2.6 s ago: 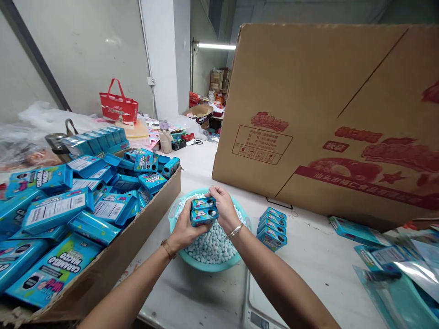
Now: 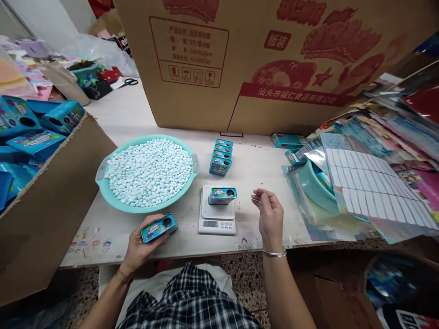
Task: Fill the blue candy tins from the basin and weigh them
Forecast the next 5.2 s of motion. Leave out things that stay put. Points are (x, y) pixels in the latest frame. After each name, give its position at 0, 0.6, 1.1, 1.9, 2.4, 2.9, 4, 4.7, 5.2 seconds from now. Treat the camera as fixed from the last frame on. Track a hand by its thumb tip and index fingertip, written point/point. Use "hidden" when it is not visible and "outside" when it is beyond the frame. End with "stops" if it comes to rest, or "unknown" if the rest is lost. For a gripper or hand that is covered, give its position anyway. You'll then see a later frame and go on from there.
blue candy tin: (222, 196) (222, 196) (217, 192) (157, 154) (151, 154) (193, 172) (220, 193) (220, 193) (246, 191)
handful of pale blue candies: hidden hidden hidden hidden (163, 161) (222, 167) (266, 205) (258, 197) (255, 195)
left hand: (166, 234)/(162, 218) (163, 250)/(151, 231) (216, 198)/(213, 183) (144, 153)/(167, 153) (144, 159)/(160, 150) (191, 180)/(195, 161) (157, 213)/(143, 195) (211, 209)/(208, 186) (236, 194)/(243, 183)
right hand: (265, 194)/(259, 192) (256, 188)/(249, 187) (231, 176)/(224, 177) (163, 145)/(158, 145) (166, 146)/(166, 146) (235, 155)/(235, 156) (267, 193)/(266, 194) (259, 181)/(256, 183) (257, 185)/(258, 184)

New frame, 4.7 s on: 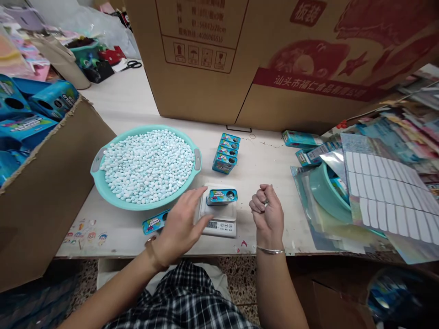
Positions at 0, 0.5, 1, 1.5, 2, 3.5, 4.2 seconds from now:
blue candy tin: (222, 196) (252, 196) (240, 189) (226, 192) (226, 192) (229, 193) (227, 171)
handful of pale blue candies: (265, 203) (261, 199) (255, 199) hidden hidden (271, 205) (269, 214)
left hand: (211, 214)/(209, 187) (240, 199)/(250, 188) (238, 194)/(240, 182) (223, 200)/(216, 174) (175, 221)/(163, 198) (231, 207)/(235, 181) (228, 171)/(238, 151)
right hand: (268, 185)/(264, 187) (264, 188)/(265, 188) (263, 188)/(264, 190) (243, 215)/(238, 215) (218, 214)/(219, 216) (268, 191)/(270, 193) (266, 201)/(268, 206)

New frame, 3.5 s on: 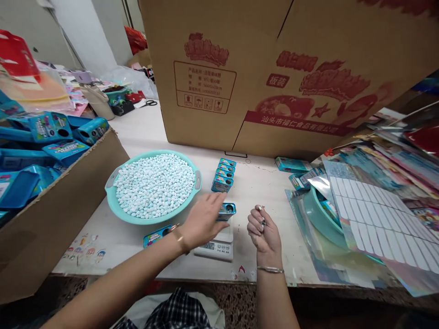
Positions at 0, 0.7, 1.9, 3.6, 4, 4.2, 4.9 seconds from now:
blue candy tin: (225, 211) (224, 191) (220, 191) stops
blue candy tin: (158, 238) (158, 238) (223, 215) (222, 214) (246, 213) (240, 216) (234, 212)
handful of pale blue candies: (262, 222) (263, 233) (262, 233) (252, 208) (248, 217) (246, 221) (247, 221)
left hand: (226, 223)/(229, 198) (224, 190)/(232, 173) (222, 221)/(226, 208) (221, 223)/(222, 207) (234, 214)/(243, 210) (235, 214)/(242, 212) (232, 216)/(235, 207)
right hand: (259, 209)/(260, 211) (259, 220)/(262, 225) (266, 224)/(268, 222) (261, 194)/(254, 198) (256, 206)/(250, 209) (253, 205)/(249, 208) (254, 212)/(252, 211)

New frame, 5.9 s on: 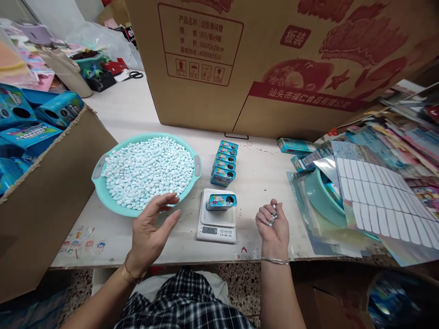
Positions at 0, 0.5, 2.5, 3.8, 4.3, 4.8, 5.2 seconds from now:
pair of blue candy tins: hidden hidden hidden (11, 112) (8, 109) (53, 155) (112, 218)
handful of pale blue candies: (273, 216) (266, 215) hidden hidden hidden (244, 217) hidden
left hand: (178, 212)/(176, 196) (208, 217)/(210, 197) (176, 156)/(161, 114) outside/(35, 120) (11, 115)/(30, 122) unknown
right hand: (278, 202)/(276, 203) (269, 200)/(267, 202) (252, 204)/(249, 199) unknown

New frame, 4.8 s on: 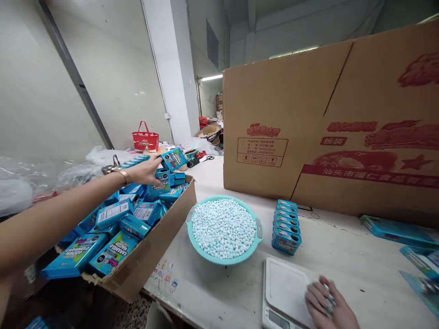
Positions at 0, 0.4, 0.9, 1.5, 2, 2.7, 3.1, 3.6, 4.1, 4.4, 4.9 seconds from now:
pair of blue candy tins: (192, 201) (222, 242) (216, 219) (205, 212) (206, 219) (214, 227) (221, 214) (215, 208) stops
right hand: (323, 275)/(325, 282) (254, 201)/(249, 205) (233, 196)/(229, 202) (216, 206)/(217, 213) (216, 204)/(211, 210) (237, 214)/(237, 212) (228, 200)/(226, 203) (220, 192)/(221, 194) (224, 192)/(223, 198) (229, 189)/(221, 198) (222, 186)/(212, 195)

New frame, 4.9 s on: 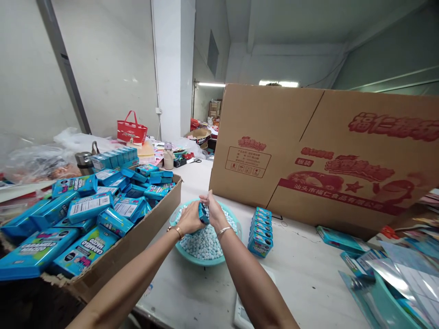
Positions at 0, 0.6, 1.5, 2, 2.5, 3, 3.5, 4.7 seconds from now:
pair of blue candy tins: (204, 213) (208, 221) (203, 211) (204, 213) (204, 212) (204, 211) (202, 214) (196, 209)
left hand: (205, 223)/(204, 206) (203, 230)/(209, 216) (201, 222)/(201, 207) (204, 221)/(202, 206) (205, 220)/(203, 205) (206, 221)/(204, 206) (206, 222)/(200, 207) (203, 220)/(197, 201)
right hand: (213, 189)/(201, 196) (215, 209)/(215, 210) unknown

